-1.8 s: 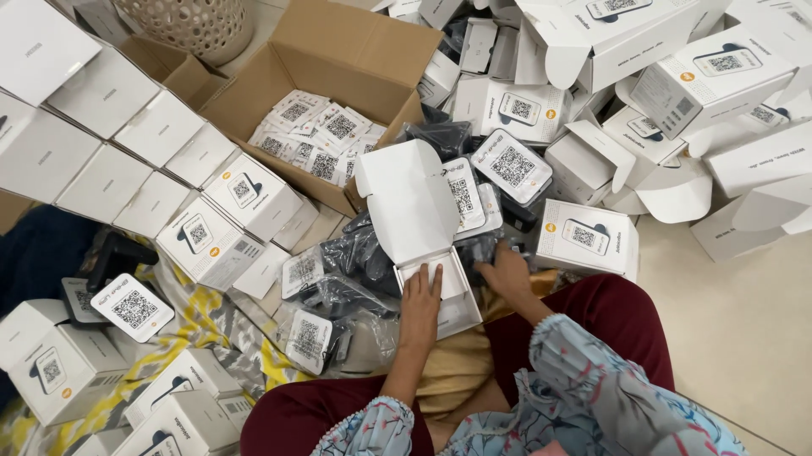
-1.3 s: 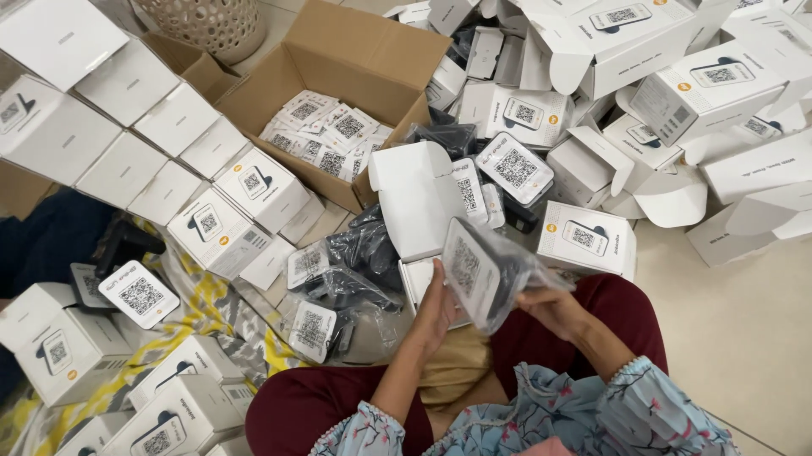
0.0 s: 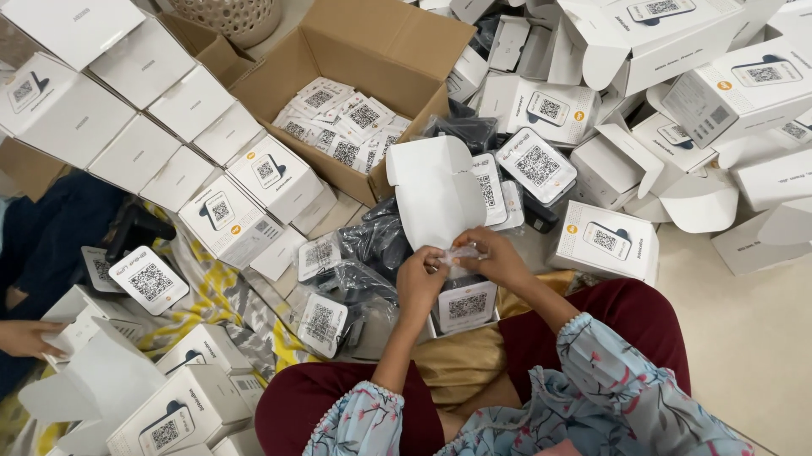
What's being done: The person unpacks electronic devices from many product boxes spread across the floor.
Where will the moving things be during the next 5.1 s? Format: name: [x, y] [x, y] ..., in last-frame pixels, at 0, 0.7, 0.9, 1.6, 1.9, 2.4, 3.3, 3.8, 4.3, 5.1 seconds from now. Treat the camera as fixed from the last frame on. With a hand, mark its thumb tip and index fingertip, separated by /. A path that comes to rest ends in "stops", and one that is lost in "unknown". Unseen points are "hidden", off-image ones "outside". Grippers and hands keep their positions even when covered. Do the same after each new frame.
QR speaker device in plastic bag: [464, 299] [467, 295] [456, 288] [451, 283] [455, 290] [460, 288] [469, 304] stops
left hand: [447, 264]/[437, 257] [473, 305]/[465, 278] [452, 268]/[441, 252] [450, 296]/[424, 266] [452, 309]/[428, 271] [465, 300]/[423, 257] [460, 290]/[438, 275] [452, 289]/[435, 284] [457, 299]/[431, 291] [454, 327]/[439, 292]
right hand: [457, 256]/[454, 249] [463, 269]/[456, 266] [463, 243]/[453, 251] [459, 257]/[471, 267] [460, 264]/[477, 261] [463, 308]/[468, 253] [478, 347]/[479, 282] [486, 346]/[475, 282] [471, 326]/[470, 270] [467, 328]/[465, 261]

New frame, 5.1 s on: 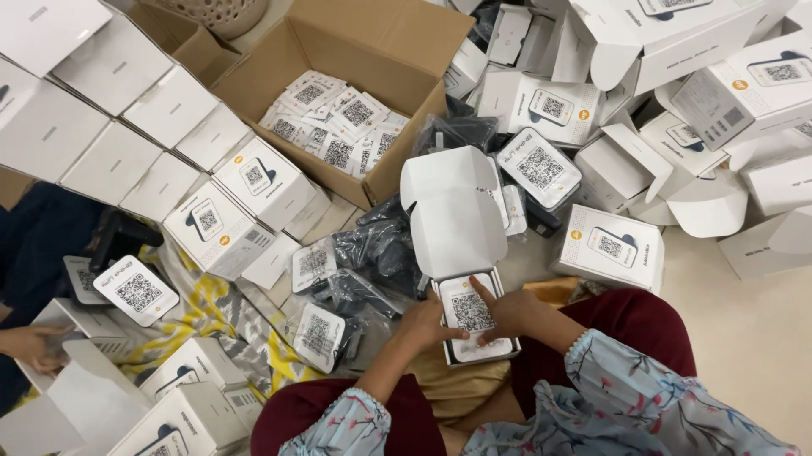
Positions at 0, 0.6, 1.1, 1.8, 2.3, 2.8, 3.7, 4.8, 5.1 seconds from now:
white product box: [469, 301] [491, 306] [491, 306] [491, 306] [491, 306] [478, 293] [479, 300] [486, 311] [491, 316]
QR speaker device in plastic bag: [475, 315] [505, 341] [505, 341] [505, 341] [505, 341] [505, 341] hidden hidden hidden
QR code card packet: hidden [387, 172] [387, 172] [339, 145] [317, 130] [482, 305] [481, 327] [490, 343] hidden
left hand: [465, 343]/[448, 305] [376, 225]/[362, 208] [378, 222]/[365, 208] [377, 217]/[364, 203] [367, 221]/[356, 205] [416, 254]/[416, 254] [439, 281]/[444, 265] [440, 284]/[454, 276] [449, 288]/[455, 280]
right hand: [479, 343]/[476, 272] [379, 159]/[371, 159] [379, 161]/[359, 155] [339, 166]/[339, 161] [320, 122]/[312, 120] [491, 256]/[492, 254] [474, 341]/[469, 309] [536, 275]/[521, 275] [527, 265]/[515, 276]

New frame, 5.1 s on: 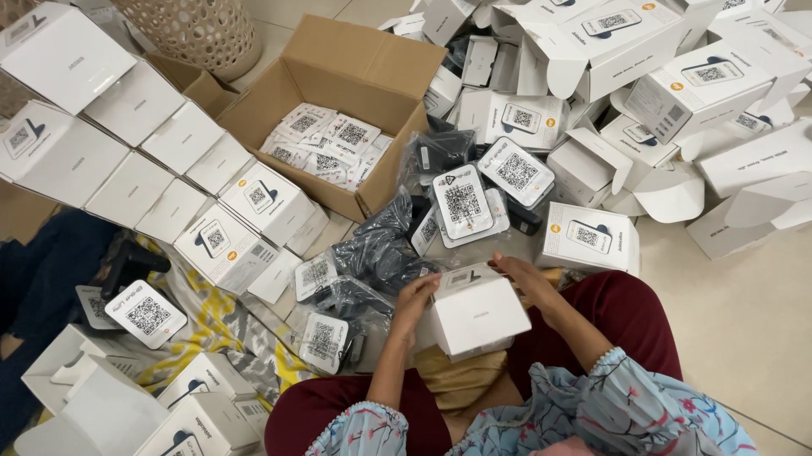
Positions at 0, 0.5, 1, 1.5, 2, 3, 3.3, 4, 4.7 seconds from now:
white product box: [477, 312] [478, 326] [465, 301] [453, 299] [456, 299] [451, 296] [458, 290] [448, 299] [447, 296]
left hand: [435, 282]/[440, 277] [445, 304]/[439, 314] [445, 296]/[435, 289] [411, 289]/[406, 274] [423, 291]/[414, 272] [437, 300]/[423, 278] [467, 307]/[441, 280] [429, 282]/[427, 271] [423, 264]/[420, 270]
right hand: [501, 255]/[493, 268] [474, 300]/[495, 296] [470, 271]/[472, 258] [453, 252]/[443, 252] [464, 259]/[446, 254] [469, 279]/[442, 257] [485, 280]/[465, 251] [435, 272]/[437, 254] [447, 258]/[455, 266]

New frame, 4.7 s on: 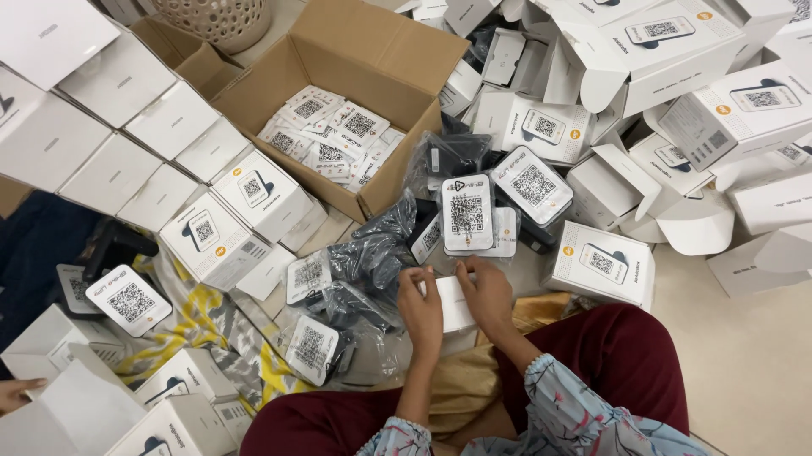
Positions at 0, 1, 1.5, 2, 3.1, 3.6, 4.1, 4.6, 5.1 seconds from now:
white product box: [453, 304] [167, 329] [111, 317] [168, 296] [189, 303] stops
white product box with inner flap: [185, 377] [185, 377] [185, 377] [185, 377] [214, 290] [445, 287] [450, 304] [446, 303] [417, 292]
left hand: [430, 270]/[426, 275] [150, 357]/[108, 359] [98, 331]/[88, 334] [167, 322]/[156, 330] [117, 265]/[108, 286] [385, 292]/[384, 287] [417, 307]/[402, 297] [407, 301]/[407, 297] [374, 284]/[389, 285]
right hand: [457, 266]/[464, 273] [195, 386]/[193, 308] [152, 333]/[101, 319] [191, 333]/[161, 318] [227, 291]/[238, 275] [476, 268]/[467, 269] [483, 287]/[485, 278] [505, 276]/[482, 286] [509, 273]/[509, 273]

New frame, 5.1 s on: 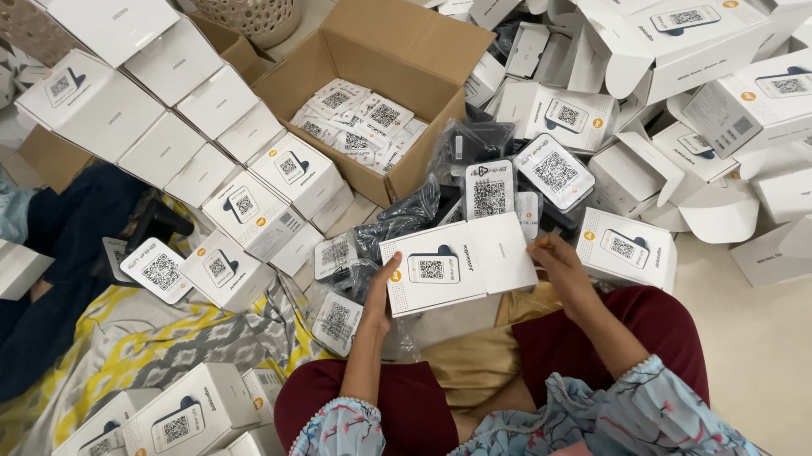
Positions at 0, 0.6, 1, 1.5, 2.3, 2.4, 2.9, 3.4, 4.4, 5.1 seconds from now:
white product box with inner flap: [438, 270] [481, 321] [461, 296] [463, 294] [472, 305] [474, 304] [478, 303] [475, 302] [472, 296] [479, 298]
left hand: [399, 255]/[411, 261] [426, 263]/[438, 267] [382, 253]/[396, 251] [446, 297]/[426, 258] [454, 315]/[424, 275] [458, 315]/[426, 273] [471, 311]/[461, 274] [461, 313]/[453, 282] [447, 298]/[454, 283] [451, 294]/[455, 280]
right hand: [531, 249]/[531, 250] [543, 275]/[527, 277] [474, 230]/[465, 206] [496, 314]/[499, 281] [491, 318]/[465, 273] [490, 317]/[466, 272] [488, 312]/[471, 279] [477, 313]/[460, 282] [482, 298]/[465, 281] [495, 341]/[484, 330]

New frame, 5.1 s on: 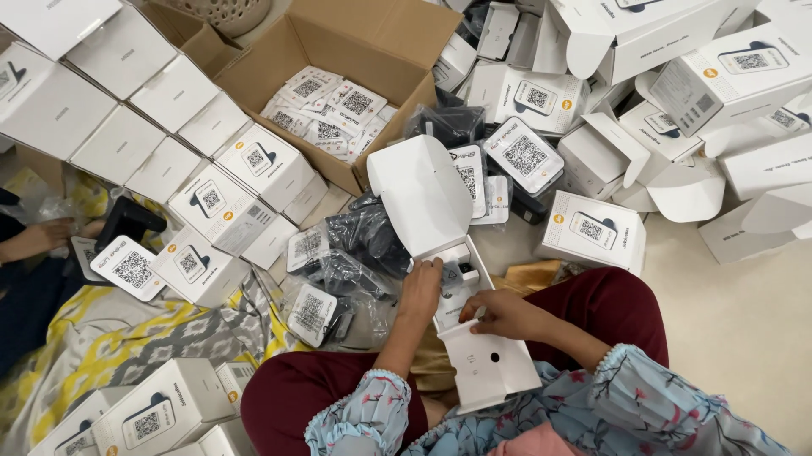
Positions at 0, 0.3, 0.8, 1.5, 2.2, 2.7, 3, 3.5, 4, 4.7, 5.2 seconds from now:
left hand: [432, 283]/[436, 268] [435, 290]/[436, 261] [436, 291]/[436, 286] [447, 296]/[445, 292] [448, 302]/[443, 297] [444, 300]/[443, 292] [441, 316]/[436, 296] [439, 311]/[438, 304] [440, 323]/[439, 317] [447, 322]/[446, 322] [447, 310]/[404, 271]
right hand: [475, 329]/[464, 318] [488, 253]/[478, 242] [498, 277]/[504, 273] [483, 276]/[492, 271] [479, 290]/[488, 282] [467, 273]/[473, 258] [406, 295]/[409, 256] [427, 271]/[412, 251] [428, 270]/[415, 251] [418, 278]/[417, 268] [469, 306]/[472, 247]

